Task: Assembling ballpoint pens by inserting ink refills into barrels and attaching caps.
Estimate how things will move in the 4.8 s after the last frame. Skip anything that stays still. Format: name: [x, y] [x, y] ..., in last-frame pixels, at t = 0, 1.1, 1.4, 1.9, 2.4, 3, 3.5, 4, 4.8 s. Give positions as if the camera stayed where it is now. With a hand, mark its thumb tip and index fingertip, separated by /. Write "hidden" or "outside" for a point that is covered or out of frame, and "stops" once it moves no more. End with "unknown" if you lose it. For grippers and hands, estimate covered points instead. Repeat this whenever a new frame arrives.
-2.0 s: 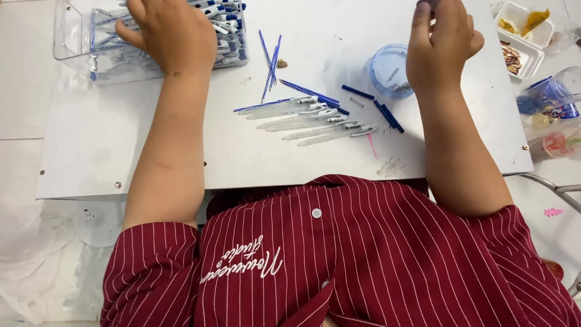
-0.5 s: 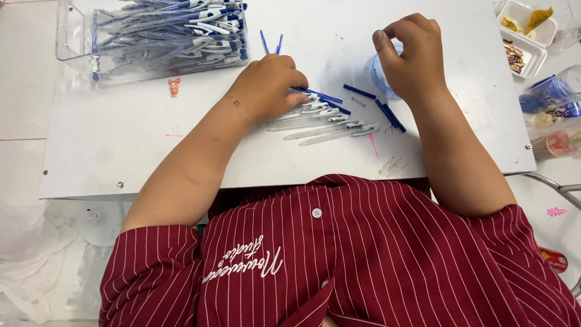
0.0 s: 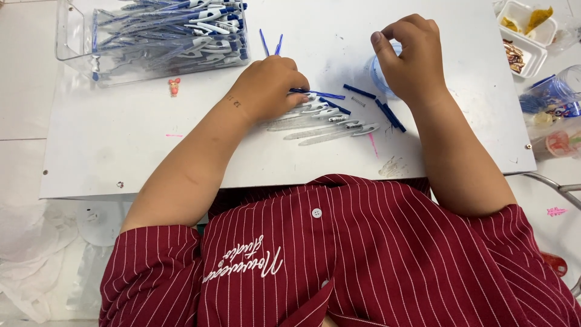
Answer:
clear pen barrel with white clip: [292, 102] [289, 99] [283, 84] [282, 42] [277, 58] [271, 78] [272, 79] [281, 79] [295, 82]
small metal spring: [358, 102] [358, 102] [358, 102] [358, 102] [358, 102] [358, 102] [354, 102] [345, 90] [333, 80]
left hand: [305, 98]/[305, 90] [303, 96]/[301, 90] [300, 75]/[302, 73] [294, 39]/[300, 27] [296, 53]/[299, 48] [303, 76]/[305, 69] [298, 80]/[309, 72] [304, 79]/[315, 71] [314, 83]/[327, 75]
right hand: [378, 38]/[380, 39] [382, 37]/[384, 37] [405, 34]/[409, 32] [401, 76]/[395, 58] [397, 74]/[392, 62] [384, 76]/[384, 67] [354, 102]/[352, 96] [348, 97]/[348, 88] [338, 85]/[336, 78]

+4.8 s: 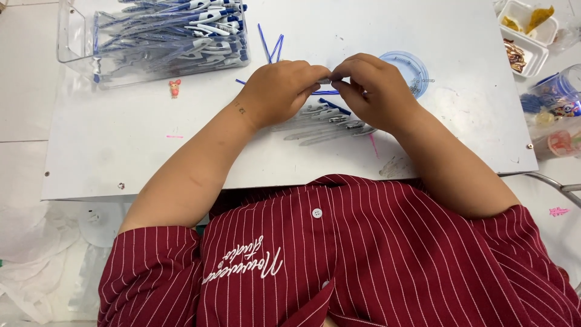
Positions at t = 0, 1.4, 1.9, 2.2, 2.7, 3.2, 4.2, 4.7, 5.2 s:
clear pen barrel with white clip: [295, 83] [300, 83] [278, 87] [278, 87] [278, 75] [280, 57] [283, 65] stops
thin blue ink refill: [320, 92] [320, 92] [319, 92] [318, 92] [323, 76] [355, 33] [344, 51] [325, 53] [299, 63]
left hand: [313, 84]/[326, 76] [320, 88]/[329, 69] [300, 93]/[301, 86] [298, 91]/[300, 86] [302, 77]/[303, 70] [298, 56]/[304, 39] [307, 64]/[313, 43] [310, 64]/[318, 43] [308, 61]/[314, 46]
right hand: [338, 86]/[335, 78] [335, 83]/[336, 72] [338, 92]/[335, 88] [338, 91]/[338, 85] [335, 78]/[333, 75] [384, 34]/[386, 38] [375, 47]/[375, 48] [338, 78]/[348, 23] [357, 101]/[358, 92]

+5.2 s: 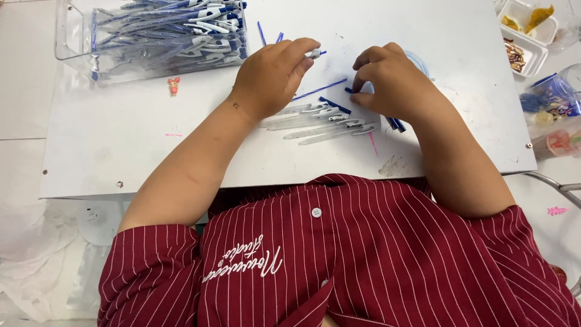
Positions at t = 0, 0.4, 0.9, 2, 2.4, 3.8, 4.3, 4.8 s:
clear pen barrel with white clip: [286, 63] [286, 63] [293, 60] [313, 71] [308, 63] hidden hidden hidden
dark blue pen cap: [358, 93] [357, 91] [355, 52] [352, 69] [345, 60] hidden hidden hidden
left hand: [308, 59]/[314, 44] [310, 60]/[315, 43] [311, 59]/[316, 42] [321, 80]/[330, 50] [321, 72]/[324, 39] outside [308, 105]/[298, 89] [301, 111]/[297, 101]
right hand: [357, 99]/[358, 91] [358, 93]/[356, 85] [357, 54]/[355, 49] [336, 76]/[344, 55] [353, 59]/[355, 57] [390, 24]/[386, 23] [386, 31]/[386, 31] [392, 75]/[395, 59]

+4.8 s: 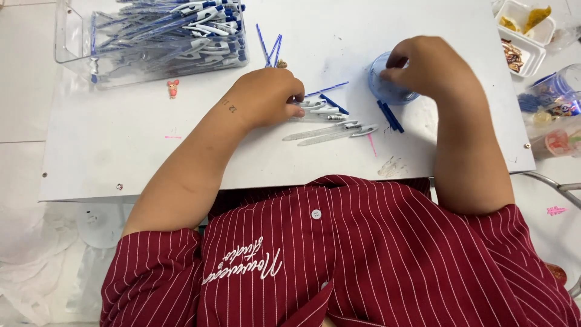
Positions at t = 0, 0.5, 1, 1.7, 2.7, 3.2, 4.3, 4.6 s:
clear pen barrel with white clip: [289, 106] [284, 106] [296, 84] [304, 78] [304, 58] [290, 43] [300, 61] [284, 44]
thin blue ink refill: [320, 91] [320, 91] [320, 91] [320, 91] [319, 91] [345, 40] [340, 47] hidden
small metal spring: hidden hidden [350, 65] [338, 68] hidden hidden hidden hidden
left hand: [301, 112]/[296, 103] [295, 105]/[295, 100] [296, 81]/[299, 79] [305, 77]/[310, 70] [303, 61]/[302, 48] [286, 47]/[294, 24] [298, 58]/[308, 44] [289, 43]/[285, 20]
right hand: [390, 76]/[392, 61] [389, 72]/[387, 64] [361, 67]/[356, 61] [347, 73]/[342, 66] [349, 88]/[343, 74] [377, 43]/[372, 40] [371, 36]/[370, 42] [346, 69]/[347, 44]

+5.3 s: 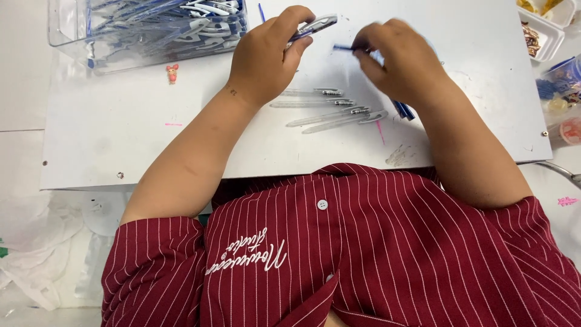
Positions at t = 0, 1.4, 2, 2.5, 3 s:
clear pen barrel with white clip: [304, 32] [321, 50] hidden hidden hidden
left hand: [306, 38]/[309, 16] [319, 56]/[320, 43] [245, 21]/[253, 7] unknown
right hand: [364, 56]/[361, 43] [360, 40]/[361, 47] outside [380, 19]/[391, 17] [389, 6]/[392, 11]

